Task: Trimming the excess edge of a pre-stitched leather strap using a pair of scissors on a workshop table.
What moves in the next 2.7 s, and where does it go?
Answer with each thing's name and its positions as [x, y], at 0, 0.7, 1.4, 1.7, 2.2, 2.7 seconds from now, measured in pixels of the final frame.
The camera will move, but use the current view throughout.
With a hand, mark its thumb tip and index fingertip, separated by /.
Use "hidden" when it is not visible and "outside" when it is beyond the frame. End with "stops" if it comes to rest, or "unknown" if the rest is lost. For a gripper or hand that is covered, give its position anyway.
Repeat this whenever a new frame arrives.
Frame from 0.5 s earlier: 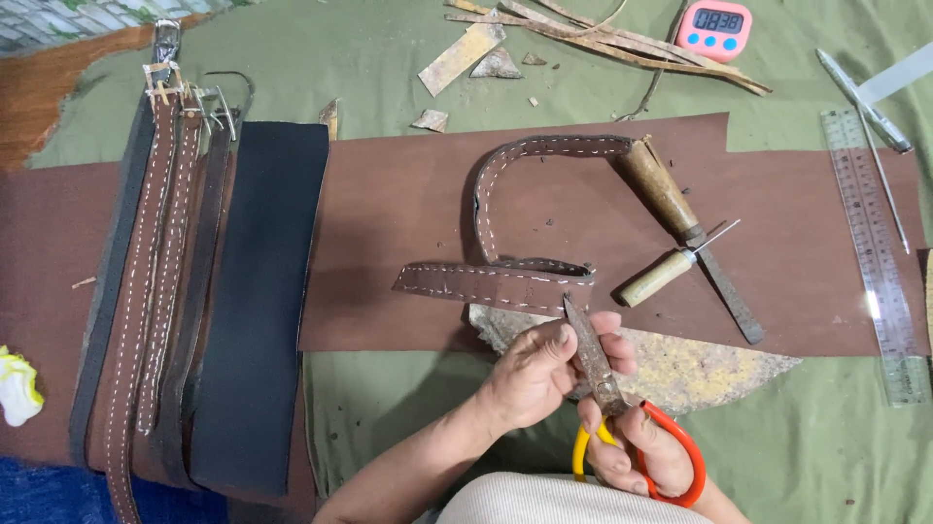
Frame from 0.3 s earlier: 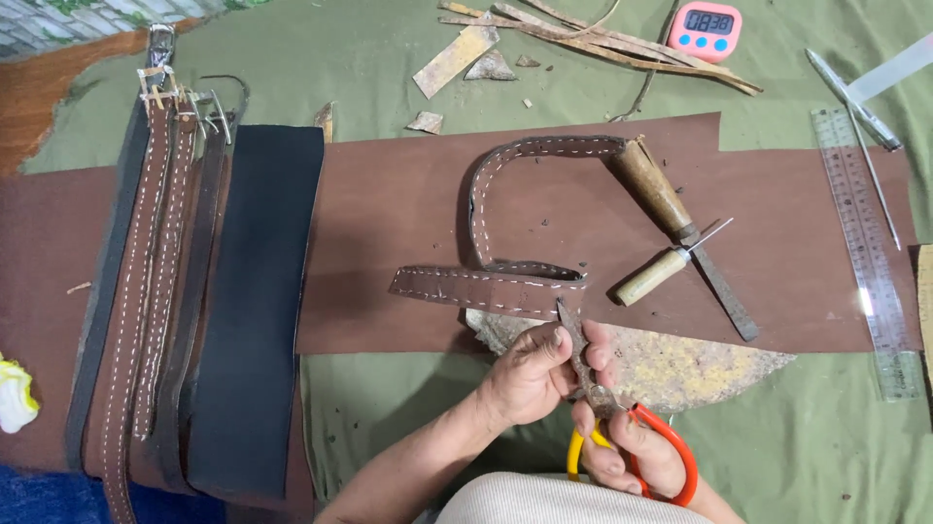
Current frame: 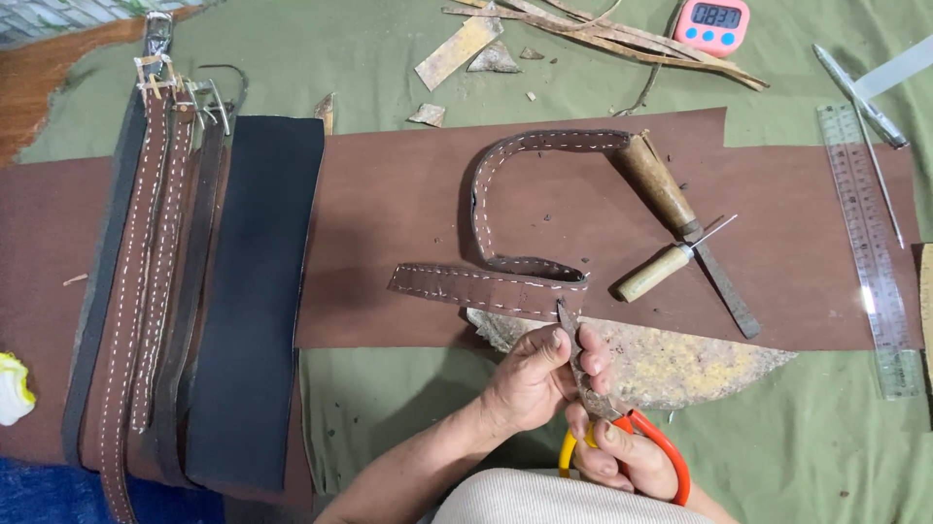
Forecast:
scissors with red and yellow handles: [602, 408] [618, 400] [639, 354] [635, 346] [622, 343] [621, 350]
left hand: [564, 341]/[588, 351] [543, 308]/[554, 321] [553, 316]/[570, 330] [556, 327]/[575, 336] [544, 329]/[563, 348] [552, 344]/[569, 339]
right hand: [600, 424]/[575, 436] [632, 428]/[591, 413] [609, 383]/[646, 326] [605, 371]/[641, 313] [588, 368]/[628, 310] [592, 372]/[624, 322]

